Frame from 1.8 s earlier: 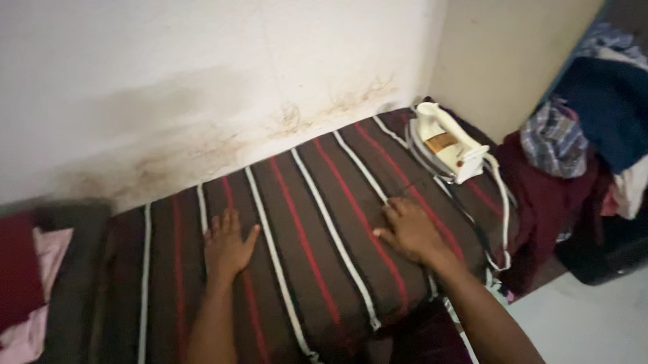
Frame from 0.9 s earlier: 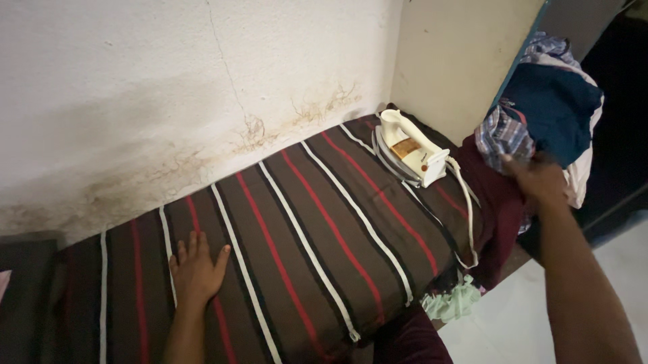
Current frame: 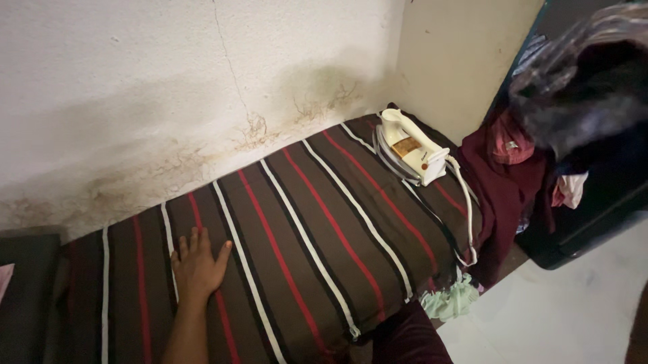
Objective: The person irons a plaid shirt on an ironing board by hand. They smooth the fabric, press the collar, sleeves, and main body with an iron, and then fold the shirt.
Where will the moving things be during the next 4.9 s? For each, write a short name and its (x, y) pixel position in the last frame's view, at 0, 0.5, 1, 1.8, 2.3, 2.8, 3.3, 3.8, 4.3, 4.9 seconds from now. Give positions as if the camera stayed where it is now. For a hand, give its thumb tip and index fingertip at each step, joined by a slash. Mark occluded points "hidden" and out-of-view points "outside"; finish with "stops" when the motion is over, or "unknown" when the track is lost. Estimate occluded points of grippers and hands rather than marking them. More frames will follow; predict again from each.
blue plaid shirt with maroon trim: (577, 86) (376, 186) (277, 282) (294, 275) (280, 271) (278, 276) (278, 279) (297, 290) (299, 293) (275, 276)
loose maroon garment: (503, 197) (503, 197) (503, 197) (509, 183) (490, 192) stops
left hand: (229, 242)/(200, 229) (228, 242)/(203, 228) (214, 244)/(210, 238) (228, 251)/(214, 247) (182, 243)/(184, 238) (215, 255)/(196, 233) (154, 261)/(142, 240) (223, 258)/(227, 258) (226, 252)/(234, 261) (176, 252)/(172, 237)
right hand: (546, 87)/(533, 85) (397, 26)/(361, 48) (341, 279)/(339, 265) (519, 165)/(529, 167) (482, 205)/(503, 190) (330, 307)/(341, 262) (402, 233)/(399, 237) (399, 244)/(387, 248) (370, 210)/(368, 206) (372, 238)/(361, 213)

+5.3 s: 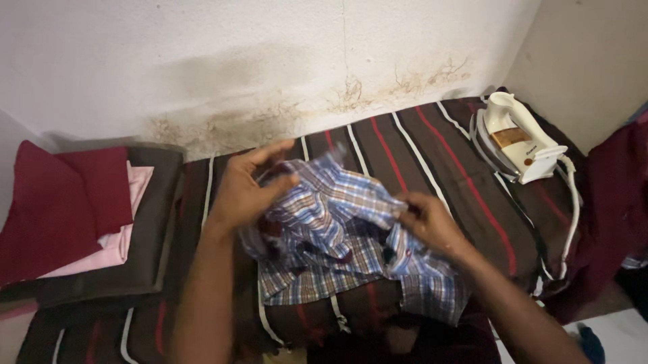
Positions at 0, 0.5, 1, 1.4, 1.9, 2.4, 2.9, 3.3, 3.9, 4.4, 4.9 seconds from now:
blue plaid shirt with maroon trim: (344, 233) (345, 238) (213, 303) (275, 256) (309, 252) (309, 252) (307, 255) (306, 255) (306, 256) (277, 281) (329, 263)
left hand: (289, 178)/(293, 150) (247, 162)/(255, 148) (176, 156)/(180, 143) (226, 110)/(222, 101) (361, 194)/(342, 174) (354, 205)/(330, 177) (296, 210)/(273, 182) (245, 179)/(244, 183) (344, 216)/(341, 201) (313, 328)/(306, 324) (196, 165)/(191, 157)
right hand: (395, 218)/(393, 207) (409, 201)/(410, 199) outside (382, 200)/(379, 189) (397, 192)/(419, 189) (403, 185)/(415, 186) (413, 184)/(422, 178) (413, 186)/(420, 181) (401, 200)/(406, 184) (375, 324)/(336, 271) (455, 213)/(437, 216)

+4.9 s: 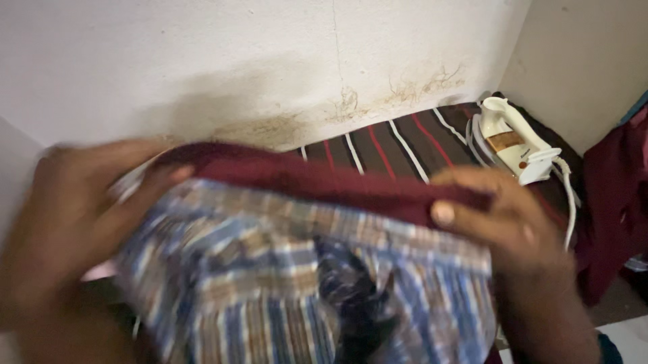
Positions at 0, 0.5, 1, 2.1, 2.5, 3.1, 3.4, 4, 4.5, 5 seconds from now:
blue plaid shirt with maroon trim: (314, 268) (349, 266) (344, 270) (345, 263) (349, 258) (352, 253) (355, 259) (342, 263) stops
white electric iron: (511, 144) (511, 144) (511, 144) (511, 144) (502, 148) (511, 128) (424, 155) (379, 173) (373, 172) (365, 173)
left hand: (183, 175)/(180, 168) (318, 196)/(301, 176) (271, 196)/(264, 192) (365, 180)/(354, 160) (362, 206)/(343, 180) (355, 191)/(335, 172) (328, 184)/(315, 172) (309, 186)/(298, 183) (305, 184)/(298, 184) (298, 183)/(294, 185)
right hand: (438, 216)/(423, 220) (430, 182)/(452, 189) (445, 206)/(465, 191) (410, 174)/(417, 171) (490, 135)/(523, 121) (501, 110)/(528, 120) (418, 148)/(435, 143) (364, 170)/(385, 164) (355, 167)/(382, 161) (350, 170)/(377, 164)

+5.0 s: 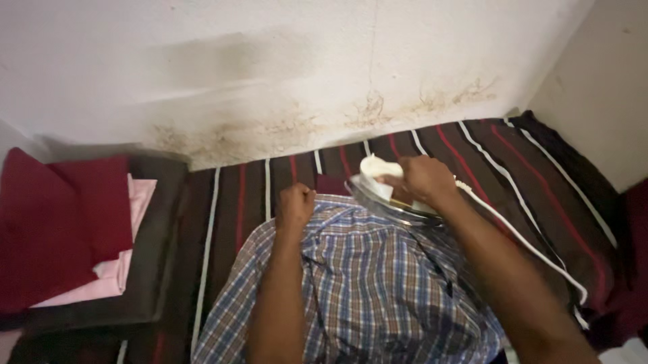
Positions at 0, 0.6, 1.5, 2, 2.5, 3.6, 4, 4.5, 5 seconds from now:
white electric iron: (399, 192) (390, 194) (375, 199) (371, 197) (365, 191) (370, 194) (407, 197) (422, 200) (367, 191)
left hand: (313, 191)/(308, 192) (311, 197)/(304, 198) (313, 207)/(305, 209) (308, 206)/(304, 207) (306, 205)/(302, 205) (308, 207)/(299, 207) (309, 209)/(298, 209) (310, 209)/(299, 209) (311, 216)/(299, 208)
right hand: (378, 185)/(405, 179) (378, 185)/(403, 179) (360, 195)/(378, 181) (354, 192)/(374, 178) (344, 182)/(370, 174) (351, 186)/(381, 179) (392, 188)/(418, 179) (408, 194)/(432, 186) (349, 186)/(375, 177)

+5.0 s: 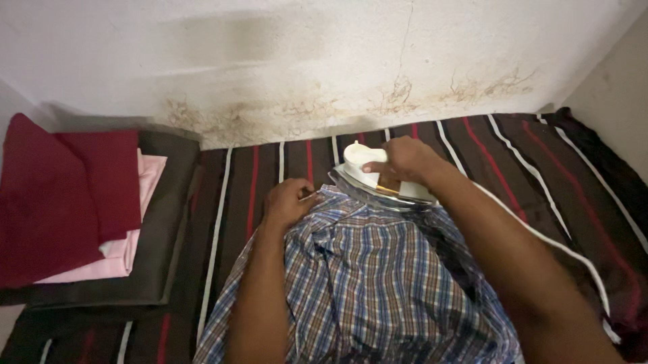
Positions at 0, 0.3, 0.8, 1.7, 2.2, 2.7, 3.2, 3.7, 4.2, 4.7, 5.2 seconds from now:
white electric iron: (383, 178) (440, 188) (447, 193) (430, 188) (431, 191) (384, 184) (480, 198) (388, 181) (416, 184) (468, 199) (387, 185)
right hand: (363, 171)/(391, 163) (424, 181)/(445, 172) (431, 184)/(457, 176) (413, 181)/(442, 173) (410, 184)/(436, 176) (361, 174)/(392, 168) (462, 188)/(483, 182) (365, 173)/(394, 166) (396, 174)/(421, 168) (446, 192)/(473, 188) (368, 182)/(392, 170)

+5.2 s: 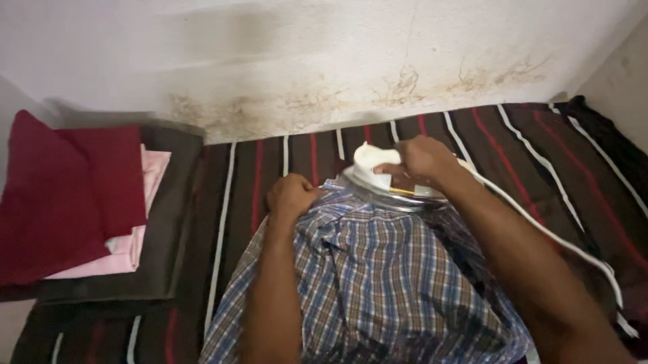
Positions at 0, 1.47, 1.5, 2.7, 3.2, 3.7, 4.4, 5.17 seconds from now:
blue plaid shirt with maroon trim: (370, 275) (382, 272) (384, 272) (378, 272) (341, 321) outside (414, 258) (415, 272)
white electric iron: (395, 179) (483, 191) (490, 192) (605, 179) stops
left hand: (319, 192)/(309, 190) (313, 197)/(305, 194) (313, 196)/(304, 193) (345, 178)/(339, 179) outside outside (379, 224)/(351, 192) (316, 235)/(314, 228)
right hand: (374, 175)/(399, 163) (464, 172)/(497, 177) (472, 171)/(505, 176) (452, 196)/(455, 185) outside/(416, 321) outside (482, 192)/(493, 178) (499, 270)/(502, 238)

